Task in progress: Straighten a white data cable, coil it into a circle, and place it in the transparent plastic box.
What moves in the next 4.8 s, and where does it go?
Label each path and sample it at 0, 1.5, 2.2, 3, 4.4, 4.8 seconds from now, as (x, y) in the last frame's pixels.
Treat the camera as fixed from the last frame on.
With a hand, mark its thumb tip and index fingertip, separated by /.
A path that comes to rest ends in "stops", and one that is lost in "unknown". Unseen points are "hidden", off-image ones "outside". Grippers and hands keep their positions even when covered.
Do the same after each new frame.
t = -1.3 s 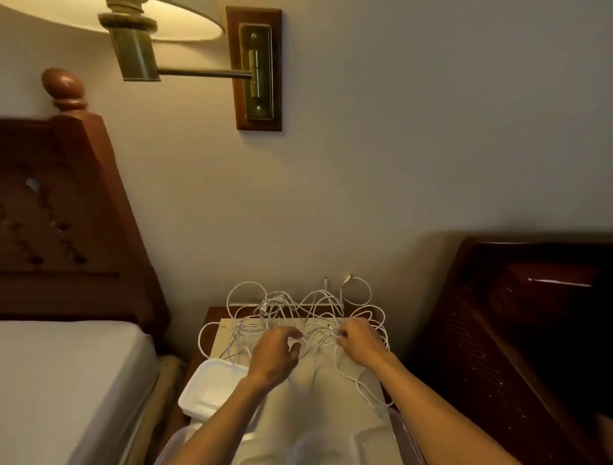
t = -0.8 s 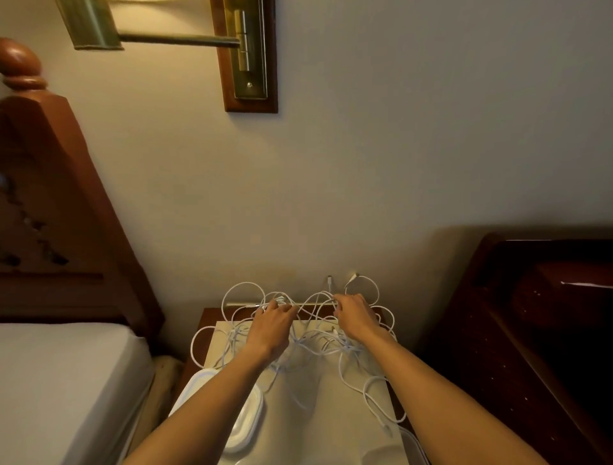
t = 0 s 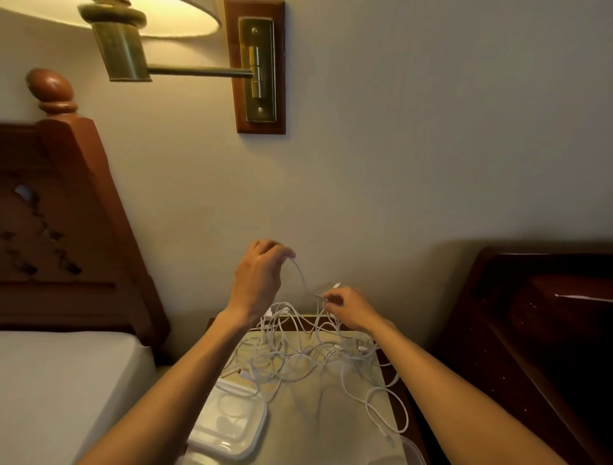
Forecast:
white data cable: (305, 283) (329, 184) (325, 217) (279, 181) (291, 186) (302, 132)
left hand: (281, 256)/(291, 255) (310, 171)/(317, 167) (300, 225)/(300, 199) (164, 183)/(182, 200) (228, 169)/(204, 206) (289, 126)/(293, 138)
right hand: (324, 305)/(322, 297) (331, 283)/(328, 286) (351, 193)/(344, 220) (431, 244)/(436, 272) (349, 132)/(336, 162) (322, 135)/(311, 164)

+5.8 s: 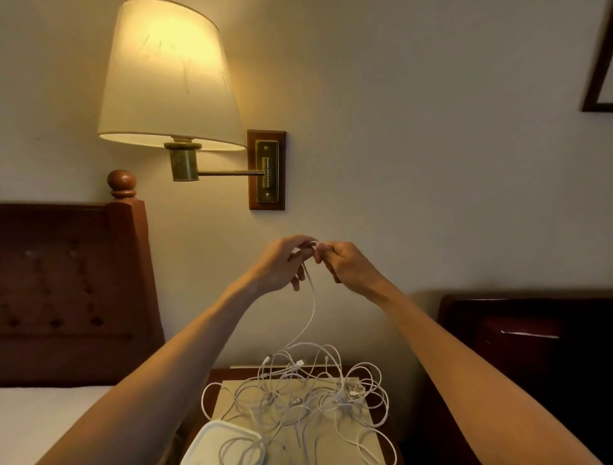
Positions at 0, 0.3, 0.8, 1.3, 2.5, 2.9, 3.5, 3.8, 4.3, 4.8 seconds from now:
white data cable: (310, 264) (312, 251) (315, 281) (319, 277) (339, 262) (352, 255) (357, 266) (353, 272) (353, 266) (388, 221)
left hand: (307, 253)/(317, 245) (298, 234)/(299, 238) (284, 301)/(281, 317) (297, 314)/(278, 335) (303, 263)/(292, 286) (296, 290)/(288, 315) (350, 300)/(328, 319) (348, 256)/(345, 272) (331, 241)/(327, 259) (334, 265)/(318, 293)
right hand: (320, 242)/(317, 263) (346, 267)/(342, 286) (372, 261)/(373, 275) (376, 253)/(370, 263) (365, 244)/(364, 253) (378, 237)/(383, 241) (359, 236)/(351, 250) (349, 244)/(340, 267) (367, 235)/(364, 248) (406, 187)/(402, 198)

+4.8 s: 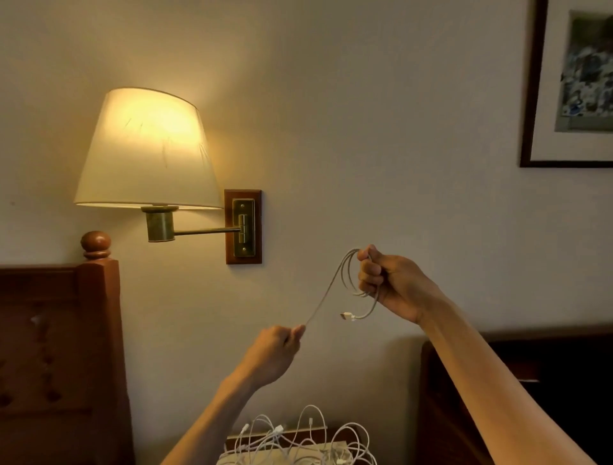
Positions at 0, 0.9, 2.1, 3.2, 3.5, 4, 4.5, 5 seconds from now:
white data cable: (354, 278) (310, 324) (308, 339) (300, 347) (293, 352) (292, 365) (303, 357) (300, 350)
left hand: (306, 323)/(291, 353) (320, 298)/(294, 296) (315, 340)/(304, 351) (300, 391)/(278, 420) (299, 359)/(294, 381) (288, 335)/(279, 349) (246, 368)/(249, 381) (252, 427)/(252, 433)
right hand: (367, 246)/(364, 257) (310, 294)/(304, 316) (300, 310)/(294, 336) (303, 313)/(294, 332) (292, 322)/(284, 351) (295, 333)/(289, 361) (317, 325)/(317, 342) (312, 320)/(306, 340)

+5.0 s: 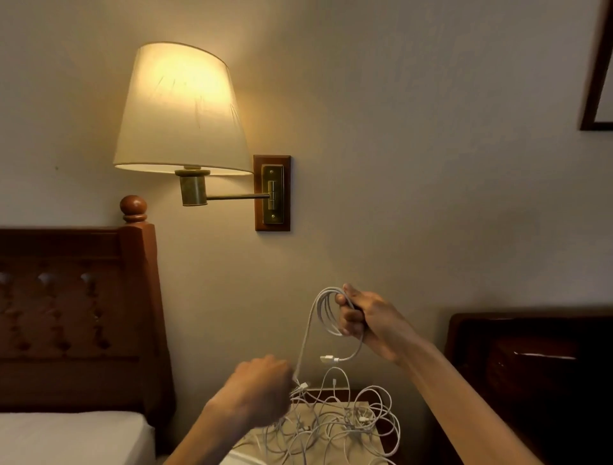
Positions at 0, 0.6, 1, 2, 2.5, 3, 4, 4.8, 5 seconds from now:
white data cable: (333, 313) (327, 327) (320, 321) (300, 307) (301, 325) (295, 329) (299, 339) (313, 306) (308, 315)
left hand: (287, 380)/(286, 386) (327, 303)/(321, 286) (301, 296)/(308, 319) (284, 278)/(286, 305) (299, 305)/(289, 337) (295, 310)/(279, 340) (281, 306)/(295, 331) (286, 324)/(297, 325) (294, 334)/(303, 333)
right hand: (346, 285)/(340, 303) (326, 297)/(317, 322) (328, 283)/(327, 311) (329, 321)/(327, 303) (318, 305)/(318, 294) (316, 307)/(315, 298) (306, 324)/(297, 313) (332, 304)/(324, 293) (325, 312)/(317, 302)

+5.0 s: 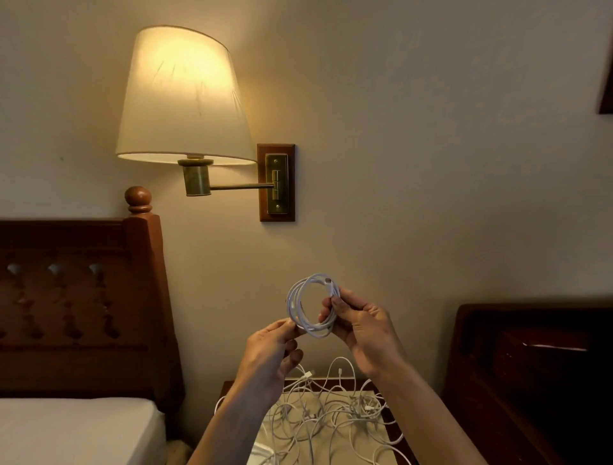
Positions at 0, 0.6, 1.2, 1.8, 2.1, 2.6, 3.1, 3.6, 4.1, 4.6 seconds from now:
white data cable: (312, 305) (313, 310) (305, 314) (306, 321) (309, 333) (310, 340) (306, 338) (308, 338) (310, 342) (319, 359)
left hand: (298, 324)/(307, 323) (304, 323)/(320, 319) (297, 311)/(288, 287) (299, 311)/(283, 304) (283, 312)/(273, 320) (299, 353)/(314, 340) (286, 313)/(300, 334) (300, 331)/(292, 312) (291, 333)/(284, 333) (287, 360)/(313, 350)
right hand: (330, 302)/(321, 292) (329, 305)/(322, 296) (321, 303)/(325, 287) (321, 309)/(325, 292) (324, 319)/(323, 298) (320, 322)/(309, 314) (316, 324)/(313, 311) (323, 328)/(321, 315) (321, 328)/(315, 317) (330, 339)/(316, 340)

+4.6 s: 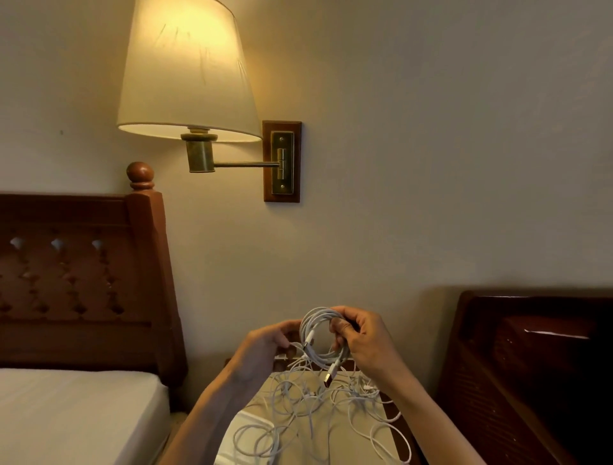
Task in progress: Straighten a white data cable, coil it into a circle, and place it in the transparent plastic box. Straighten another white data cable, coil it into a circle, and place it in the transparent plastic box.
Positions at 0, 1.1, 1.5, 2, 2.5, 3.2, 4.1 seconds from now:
white data cable: (324, 337) outside outside outside outside stops
left hand: (291, 338)/(316, 329) outside outside outside outside (306, 409)/(321, 388) (270, 232)/(276, 226)
right hand: (334, 319)/(320, 320) outside outside outside outside/(398, 460) (358, 409)/(345, 385) (380, 270)/(382, 275)

